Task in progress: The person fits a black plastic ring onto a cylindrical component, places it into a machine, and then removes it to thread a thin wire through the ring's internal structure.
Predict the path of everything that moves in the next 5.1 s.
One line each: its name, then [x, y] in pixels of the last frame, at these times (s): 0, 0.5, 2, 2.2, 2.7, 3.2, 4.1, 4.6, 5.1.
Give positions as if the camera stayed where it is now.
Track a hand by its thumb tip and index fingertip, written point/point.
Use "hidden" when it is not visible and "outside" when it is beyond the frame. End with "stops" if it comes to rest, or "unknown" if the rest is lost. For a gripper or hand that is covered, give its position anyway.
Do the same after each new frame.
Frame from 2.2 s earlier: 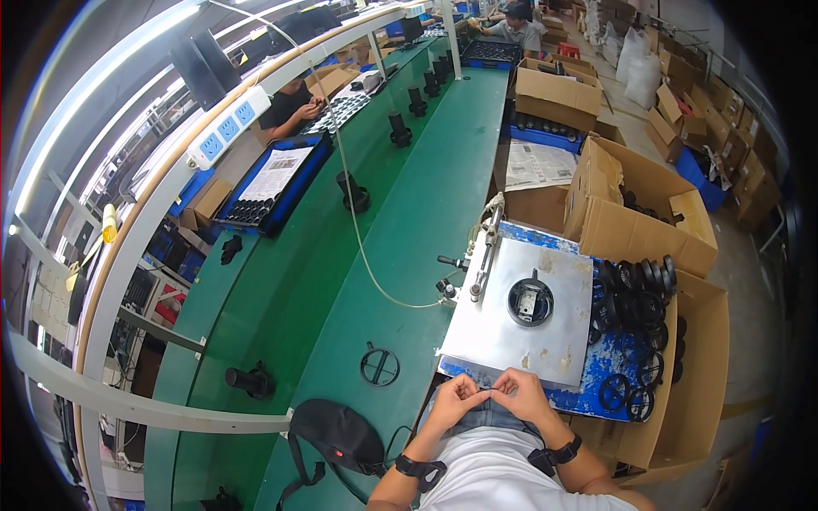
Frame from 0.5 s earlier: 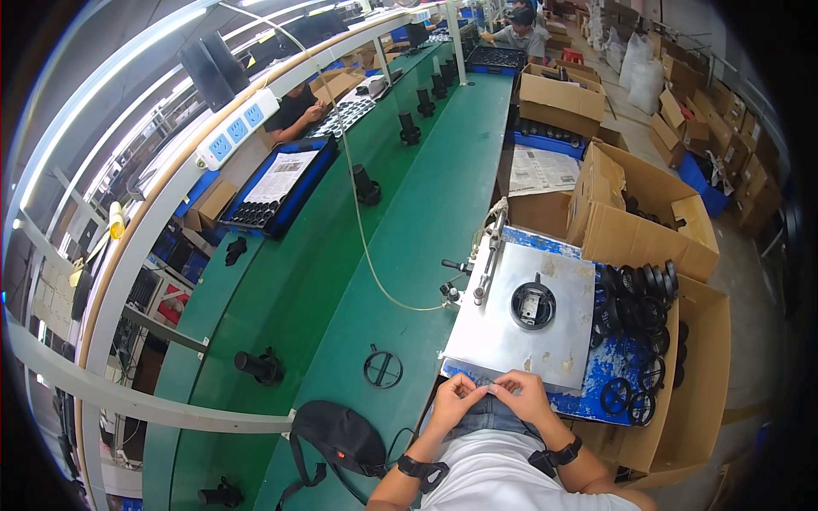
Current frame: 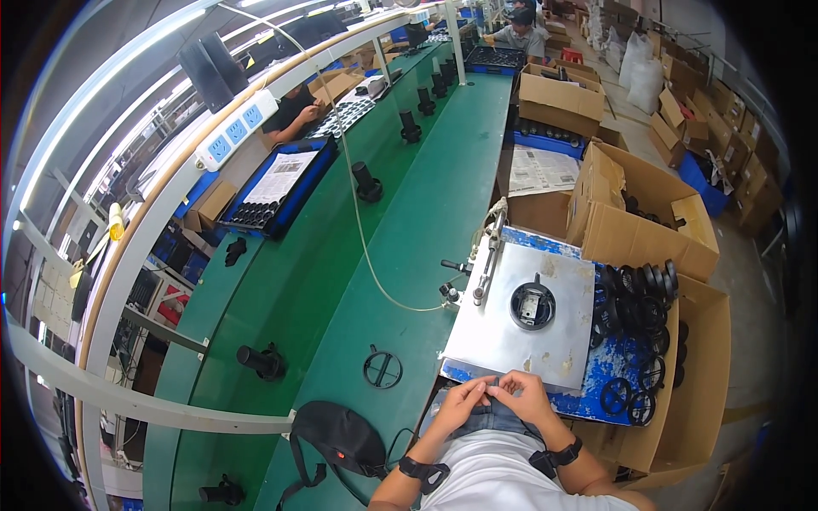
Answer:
left hand: [483, 387]/[494, 381] [483, 388]/[492, 383] [487, 393]/[471, 401] [489, 395]/[470, 403] [485, 389]/[477, 395] [483, 387]/[480, 390] [482, 387]/[488, 384] [489, 393]/[482, 393] [485, 389]/[475, 394]

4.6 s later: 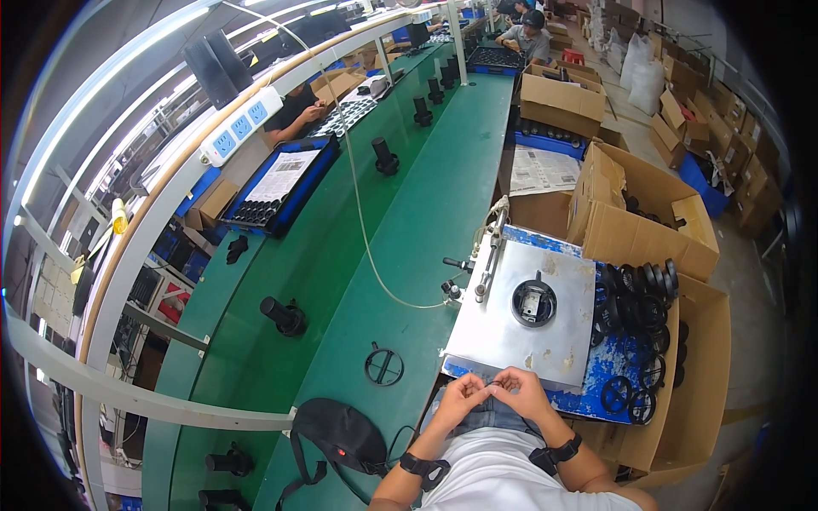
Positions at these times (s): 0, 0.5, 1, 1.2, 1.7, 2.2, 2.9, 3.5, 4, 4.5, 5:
black plastic ring with cross wires: [383, 367] [383, 367] [383, 367] [383, 367] [383, 367] [383, 367] [381, 368] [397, 376] [384, 374] [387, 369] [387, 364]
left hand: [490, 390]/[484, 390] [487, 386]/[476, 391] [488, 387]/[478, 392] [489, 387]/[479, 391] [488, 388]/[479, 392] [495, 382]/[493, 375] [406, 379]/[386, 363] [421, 394]/[403, 386] [403, 388]/[391, 377] [410, 382]/[396, 367] [408, 379]/[397, 361]
right hand: [491, 391]/[494, 386] [496, 385]/[498, 379] [496, 386]/[497, 382] [496, 386]/[497, 382] [496, 386]/[497, 381] [511, 391]/[503, 381] [497, 400]/[493, 397] [480, 406]/[472, 394] [484, 410]/[476, 402] stops

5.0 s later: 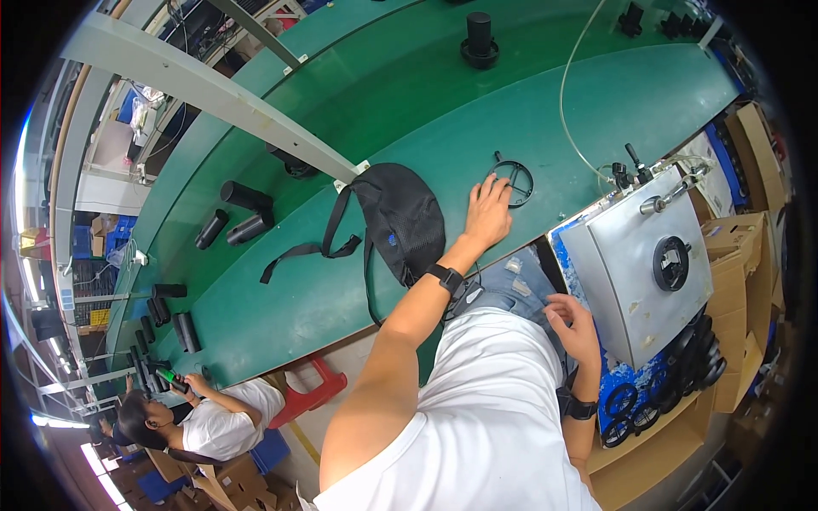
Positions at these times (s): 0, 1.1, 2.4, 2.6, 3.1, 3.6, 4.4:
black plastic ring with cross wires: [510, 184] [495, 188] [590, 295] [591, 297] [586, 295] [489, 235] [514, 211]
left hand: [505, 214]/[510, 188] [478, 188]/[476, 166] [569, 257]/[589, 243] [568, 260]/[592, 246] [567, 259]/[589, 247] [472, 221]/[475, 207] [500, 204]/[495, 190]
right hand: [551, 315]/[551, 299] [548, 318]/[547, 304] [593, 305]/[581, 289] [592, 308]/[581, 291] [586, 310]/[574, 289] [568, 309]/[561, 303] [569, 319]/[563, 315]

